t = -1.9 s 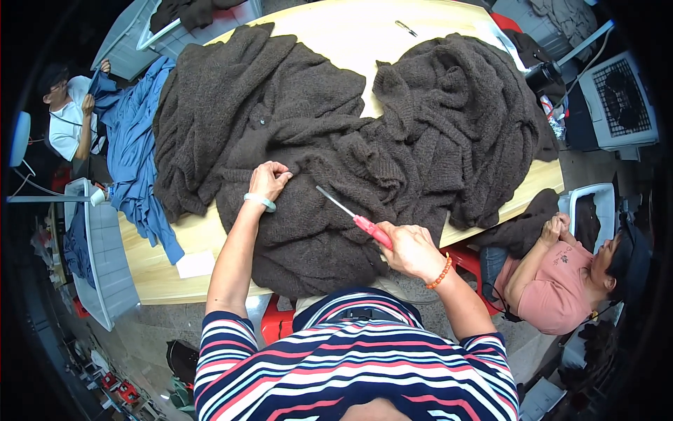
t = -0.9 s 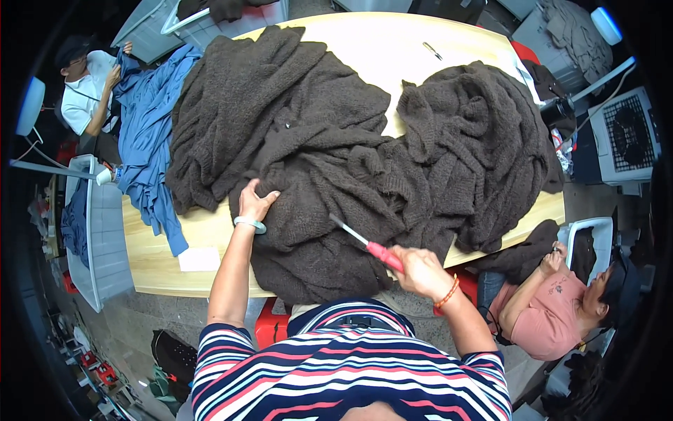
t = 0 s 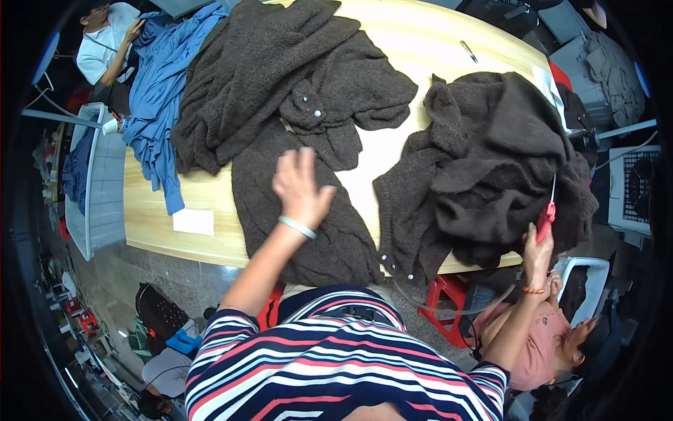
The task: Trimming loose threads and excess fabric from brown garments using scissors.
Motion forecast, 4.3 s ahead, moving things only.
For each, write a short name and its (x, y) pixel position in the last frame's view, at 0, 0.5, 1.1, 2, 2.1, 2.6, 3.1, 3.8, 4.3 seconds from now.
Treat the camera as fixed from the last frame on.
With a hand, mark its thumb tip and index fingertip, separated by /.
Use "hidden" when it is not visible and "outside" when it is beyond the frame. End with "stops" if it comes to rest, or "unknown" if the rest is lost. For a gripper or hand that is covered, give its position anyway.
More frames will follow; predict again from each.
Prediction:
red-handled trimming tool: (549, 213) (465, 203) (400, 234) (417, 246) (411, 251) (381, 218) (398, 244) (403, 250) (391, 212)
brown knit cardigan: (294, 216) (319, 199) (298, 193) stops
left hand: (333, 192)/(313, 152) (276, 107)/(272, 96) (351, 233)/(359, 207) (361, 222)/(367, 194) (365, 235)/(365, 206) (373, 241)/(375, 215) (371, 237)/(374, 211) (364, 203)/(363, 184) (366, 208)/(368, 191)
right hand: (531, 224)/(537, 216) (460, 225)/(466, 199) (413, 256)/(412, 237) (428, 265)/(428, 253) (427, 268)/(426, 256) (400, 240)/(403, 237) (412, 266)/(418, 262) (420, 273)/(420, 259) (408, 237)/(411, 233)

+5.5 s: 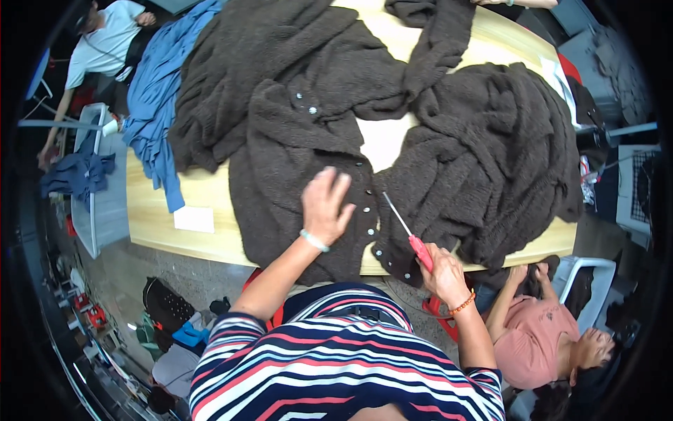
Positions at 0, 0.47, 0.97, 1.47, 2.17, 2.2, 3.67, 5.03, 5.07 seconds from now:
red-handled trimming tool: (413, 240) (414, 208) (313, 200) (305, 181) (497, 190) (495, 195) (430, 217) (373, 229) (370, 229)
brown knit cardigan: (294, 189) (305, 189) (323, 200) (323, 200) (422, 185) (419, 182) (354, 209) (327, 206) (326, 205)
left hand: (350, 208)/(341, 180) (390, 221)/(382, 200) (290, 238)/(284, 228) (317, 245)/(293, 223) (366, 261)/(386, 238) (366, 258)/(382, 234) (335, 276)/(341, 248) (245, 214)/(241, 207) (241, 208)/(235, 201)
right hand: (420, 262)/(424, 251) (414, 232)/(414, 215) (329, 225)/(333, 205) (325, 187)/(327, 184) (480, 209)/(491, 204) (477, 212)/(488, 207) (411, 239)/(429, 229) (370, 251)/(380, 233) (369, 252)/(379, 233)

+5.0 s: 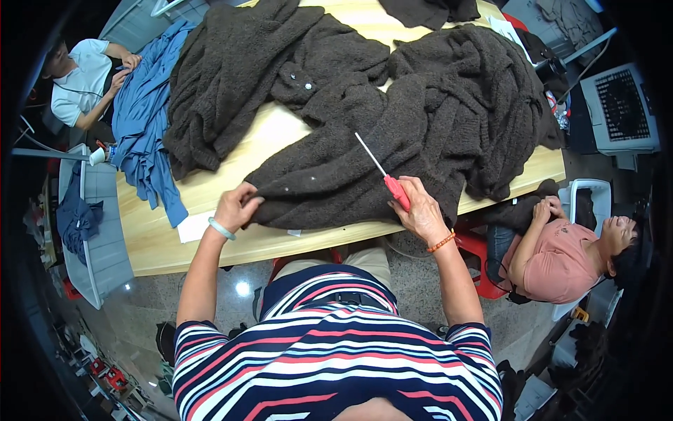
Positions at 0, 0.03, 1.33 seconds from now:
red-handled trimming tool: (389, 181) (387, 181) (339, 187)
left hand: (259, 200)/(253, 194) (253, 196)/(246, 190) (332, 197)/(328, 171)
right hand: (392, 203)/(397, 182) (392, 203)/(396, 183) (355, 201)/(364, 196)

